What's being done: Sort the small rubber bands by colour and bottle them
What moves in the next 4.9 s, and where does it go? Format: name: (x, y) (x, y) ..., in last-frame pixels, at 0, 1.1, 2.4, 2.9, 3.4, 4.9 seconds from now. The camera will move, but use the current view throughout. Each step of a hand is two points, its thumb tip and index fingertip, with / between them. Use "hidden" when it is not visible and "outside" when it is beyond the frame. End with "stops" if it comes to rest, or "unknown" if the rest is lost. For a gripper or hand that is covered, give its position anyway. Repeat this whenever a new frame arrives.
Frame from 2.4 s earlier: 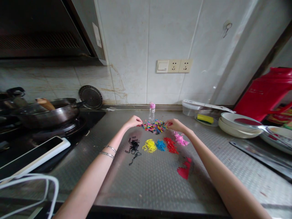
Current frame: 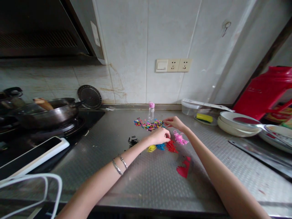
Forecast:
yellow rubber band: hidden hidden (142, 123) (149, 136) hidden hidden
left hand: (169, 141)/(169, 140) (145, 131)/(146, 131) (143, 124)/(143, 126) (149, 138)/(148, 139) (150, 134)/(150, 135) (149, 134)/(147, 136)
right hand: (164, 122)/(162, 123) (154, 133)/(150, 134) (162, 130)/(156, 131) (161, 129)/(158, 128) (162, 129)/(159, 130) (150, 134)/(150, 136)

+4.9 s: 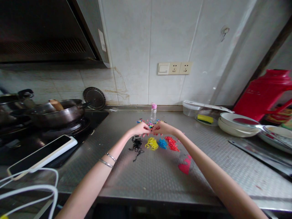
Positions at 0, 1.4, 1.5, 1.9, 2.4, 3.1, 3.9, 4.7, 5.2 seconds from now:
left hand: (152, 133)/(150, 136) (141, 121)/(142, 126) (142, 121)/(143, 126) (142, 121)/(142, 126) (148, 129)/(147, 130) (150, 129)/(149, 130) (154, 129)/(154, 130) (155, 124)/(154, 129) (144, 127)/(143, 128)
right hand: (153, 133)/(153, 136) (169, 126)/(164, 124) (168, 126)/(164, 124) (168, 126)/(163, 124) (166, 135)/(161, 136) (167, 130)/(164, 132) (170, 128)/(167, 127) (168, 127)/(165, 125) (161, 134)/(159, 134)

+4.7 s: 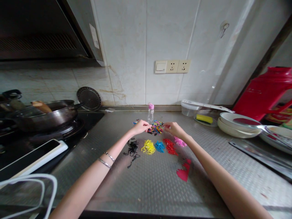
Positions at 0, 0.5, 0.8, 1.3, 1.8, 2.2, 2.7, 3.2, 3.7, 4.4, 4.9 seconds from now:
blue rubber band: hidden (155, 135) (159, 140) hidden hidden hidden hidden hidden hidden hidden hidden
yellow rubber band: hidden hidden hidden (140, 126) (151, 129) (150, 130) (146, 140) hidden hidden hidden hidden
left hand: (152, 126)/(151, 131) (140, 129)/(140, 130) (141, 130)/(141, 131) (140, 127)/(140, 128) (150, 131)/(152, 131) (150, 132)/(150, 132) (146, 140)/(146, 140) (142, 128)/(141, 131) (140, 128)/(139, 129) stops
right hand: (166, 128)/(163, 127) (158, 136)/(156, 136) (162, 140)/(158, 142) (159, 132)/(157, 132) (152, 133)/(149, 129) (155, 130)/(154, 130) (159, 138)/(157, 137) (160, 134)/(159, 134) (160, 134)/(158, 134) (161, 134)/(158, 134) (162, 132)/(157, 130)

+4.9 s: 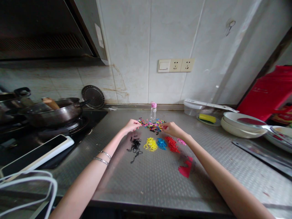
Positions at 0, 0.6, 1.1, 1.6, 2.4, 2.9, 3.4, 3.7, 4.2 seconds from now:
small tangle of coloured rubber bands: (162, 128) (155, 124) (155, 126) (154, 126) (154, 126) (153, 126) (152, 125) (154, 124) (155, 124)
left hand: (142, 125)/(142, 127) (152, 128)/(153, 124) (155, 128)/(156, 127) (153, 128)/(154, 126) (154, 129)/(154, 125) (155, 129)/(154, 125) (152, 125)/(151, 123) (153, 125)/(153, 124) (154, 125)/(153, 124)
right hand: (165, 130)/(160, 128) (160, 128)/(156, 125) (156, 129)/(153, 127) (156, 128)/(153, 126) (155, 128)/(152, 126) (155, 128)/(153, 126) (156, 129)/(154, 125) (155, 126)/(152, 125) (158, 125)/(156, 124)

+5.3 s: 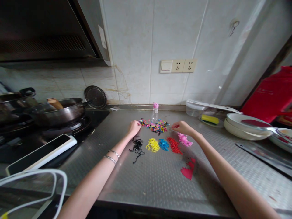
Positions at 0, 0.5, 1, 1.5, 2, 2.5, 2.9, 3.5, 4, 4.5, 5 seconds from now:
blue rubber band: hidden hidden hidden (142, 123) (163, 135) (167, 141) hidden hidden hidden hidden hidden
pink rubber band: hidden hidden hidden hidden hidden hidden hidden hidden (169, 128) (169, 121) (170, 131)
left hand: (141, 126)/(141, 126) (140, 125)/(141, 127) (139, 124)/(140, 125) (142, 123)/(143, 125) (163, 135)/(163, 137) (172, 143)/(173, 142) (160, 129)/(161, 130) (144, 124)/(144, 124) (144, 124)/(144, 124) (148, 124)/(149, 124) (147, 126)/(147, 126)

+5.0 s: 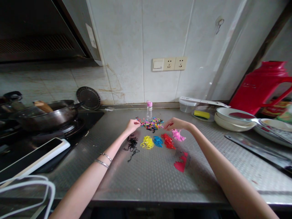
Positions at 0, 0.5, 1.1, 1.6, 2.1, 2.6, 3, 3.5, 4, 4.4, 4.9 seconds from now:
black rubber band: hidden (149, 128) (140, 128) (133, 135) hidden hidden hidden hidden hidden hidden hidden
black rubber band: hidden hidden hidden (154, 131) (152, 131) (154, 129) (155, 126) (135, 131) hidden hidden hidden
left hand: (141, 124)/(142, 125) (148, 130)/(150, 129) (141, 128)/(141, 130) (131, 134)/(133, 134) (127, 127)/(129, 127) (127, 128)/(129, 128) (128, 128)/(130, 129) (129, 128)/(130, 129) (129, 129)/(130, 130) stops
right hand: (167, 130)/(165, 130) (170, 125)/(168, 125) (169, 126)/(166, 127) (155, 132)/(153, 131) (154, 131)/(153, 133) (157, 129)/(156, 130) (156, 126)/(156, 127) (137, 131)/(137, 133) (141, 131)/(141, 132) (157, 130)/(154, 128) (155, 130)/(154, 131)

